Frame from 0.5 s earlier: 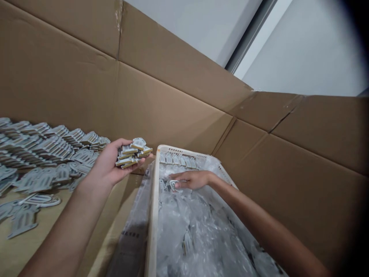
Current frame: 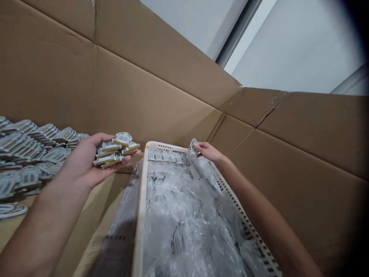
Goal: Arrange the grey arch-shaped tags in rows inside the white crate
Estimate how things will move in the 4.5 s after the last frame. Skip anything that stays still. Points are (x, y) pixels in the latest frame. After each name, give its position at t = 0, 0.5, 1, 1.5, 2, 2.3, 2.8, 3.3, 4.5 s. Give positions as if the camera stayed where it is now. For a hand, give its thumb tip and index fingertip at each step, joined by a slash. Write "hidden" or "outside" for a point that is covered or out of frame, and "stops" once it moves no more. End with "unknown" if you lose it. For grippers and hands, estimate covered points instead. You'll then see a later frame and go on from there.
stack of grey arch-shaped tags: (116, 150) (122, 153) (138, 158) (144, 163) (150, 165) (151, 165) (152, 166) (154, 166) (139, 158)
grey arch-shaped tag: (193, 147) (193, 157) (191, 158) (188, 158) hidden hidden hidden hidden hidden
grey arch-shaped tag: hidden hidden hidden hidden (170, 149) (199, 152) (196, 159) hidden hidden
left hand: (119, 143)/(124, 137) (126, 144)/(133, 139) (145, 150)/(147, 144) (152, 153)/(155, 147) (162, 159)/(163, 153) (164, 156)/(163, 151) (167, 159)/(164, 153) (167, 159)/(165, 151) (153, 156)/(151, 144)
right hand: (191, 144)/(190, 151) (194, 158)/(193, 157) (191, 160)/(192, 160) (188, 149)/(188, 154) (167, 145)/(169, 147) (199, 150)/(199, 150) (197, 160)/(196, 159) (188, 148)/(188, 153) (205, 162)/(203, 159)

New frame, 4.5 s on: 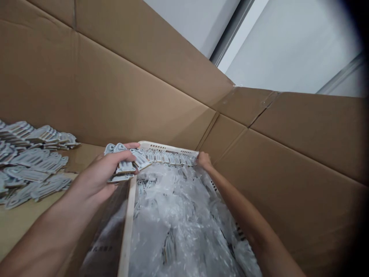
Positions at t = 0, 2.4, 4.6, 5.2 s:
stack of grey arch-shaped tags: (126, 161) (102, 154) (101, 196) (101, 196)
left hand: (141, 158)/(140, 145) (126, 155)/(125, 145) (123, 165)/(121, 164) (150, 159)/(141, 173)
right hand: (199, 162)/(197, 159) (141, 168)/(148, 165) (241, 186)/(245, 224) (243, 192)/(219, 207)

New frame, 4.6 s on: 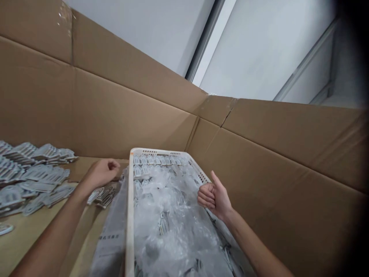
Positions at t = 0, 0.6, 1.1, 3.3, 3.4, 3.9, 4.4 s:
left hand: (122, 168)/(120, 168) (142, 157)/(137, 167) (155, 170)/(145, 181) (150, 180)/(165, 188) (151, 181)/(165, 185) (155, 162)/(161, 174) (143, 158)/(161, 172)
right hand: (211, 170)/(216, 197) (212, 174)/(196, 187) (218, 174)/(194, 183) (215, 204)/(194, 189) (215, 204)/(195, 189) (215, 203)/(219, 206) (214, 202)/(217, 205)

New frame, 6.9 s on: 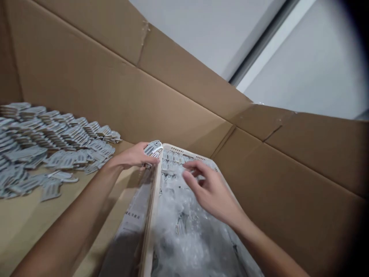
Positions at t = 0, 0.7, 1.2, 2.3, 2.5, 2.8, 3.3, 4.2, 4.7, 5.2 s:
stack of grey arch-shaped tags: (153, 151) (162, 148) (165, 154) (169, 157) (169, 158) (170, 158) (176, 161) (171, 157) (173, 157) (175, 160)
grey arch-shaped tag: hidden (190, 155) (181, 166) hidden hidden hidden hidden hidden hidden hidden
grey arch-shaped tag: hidden hidden hidden (188, 158) (188, 168) (185, 169) hidden hidden hidden hidden
grey arch-shaped tag: hidden hidden hidden hidden (172, 154) (176, 154) (186, 157) (191, 169) hidden hidden
grey arch-shaped tag: hidden hidden hidden hidden hidden hidden hidden hidden (183, 157) (199, 169)
left hand: (161, 162)/(158, 158) (175, 146)/(170, 148) (167, 146)/(170, 151) (177, 156)/(177, 154) (179, 158)/(171, 140) (182, 159)/(175, 154) (189, 160)/(188, 165) (178, 156)/(178, 155) (187, 155)/(181, 158) (182, 156)/(178, 161)
right hand: (186, 176)/(185, 173) (187, 155)/(191, 159) (179, 166)/(183, 164) (187, 157)/(190, 161) (188, 167)/(191, 170) (185, 170)/(188, 172) (186, 164)/(181, 154) (189, 170)/(192, 170) (182, 160)/(185, 162) (199, 171)/(200, 169)

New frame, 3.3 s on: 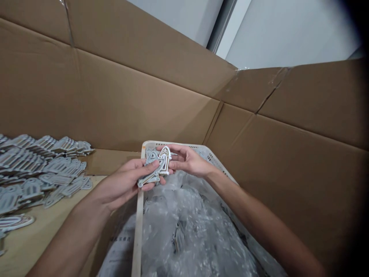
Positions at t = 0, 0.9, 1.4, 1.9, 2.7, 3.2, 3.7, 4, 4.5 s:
stack of grey arch-shaped tags: (150, 169) (147, 163) (148, 163) (153, 165) (158, 168) stops
grey arch-shaped tag: (165, 160) (182, 164) hidden hidden hidden hidden hidden hidden hidden
grey arch-shaped tag: hidden hidden (162, 159) (191, 161) (193, 159) (195, 154) (195, 151) (193, 153) (192, 157)
left hand: (168, 164)/(170, 169) (157, 158)/(158, 156) (166, 157)/(162, 160) (160, 159)/(159, 165) (165, 162)/(158, 171) (162, 160)/(154, 170) stops
right hand: (166, 170)/(158, 156) (181, 165)/(184, 164) (161, 164)/(166, 165) (192, 164)/(193, 162) (193, 161)/(192, 159) (194, 154)/(194, 154) stops

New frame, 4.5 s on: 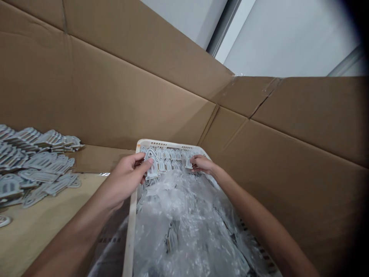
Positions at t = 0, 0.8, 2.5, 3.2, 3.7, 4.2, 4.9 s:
small bunch of grey arch-shaped tags: hidden hidden (53, 176) (94, 164) (133, 179) (142, 188) (136, 183)
grey arch-shaped tag: hidden hidden hidden hidden (159, 156) (201, 143) (198, 163)
left hand: (157, 158)/(148, 168) (161, 163)/(156, 171) (79, 171)/(55, 167) (109, 158)/(106, 158) (151, 151)/(153, 154) (160, 151)/(162, 172) (148, 166)/(147, 165)

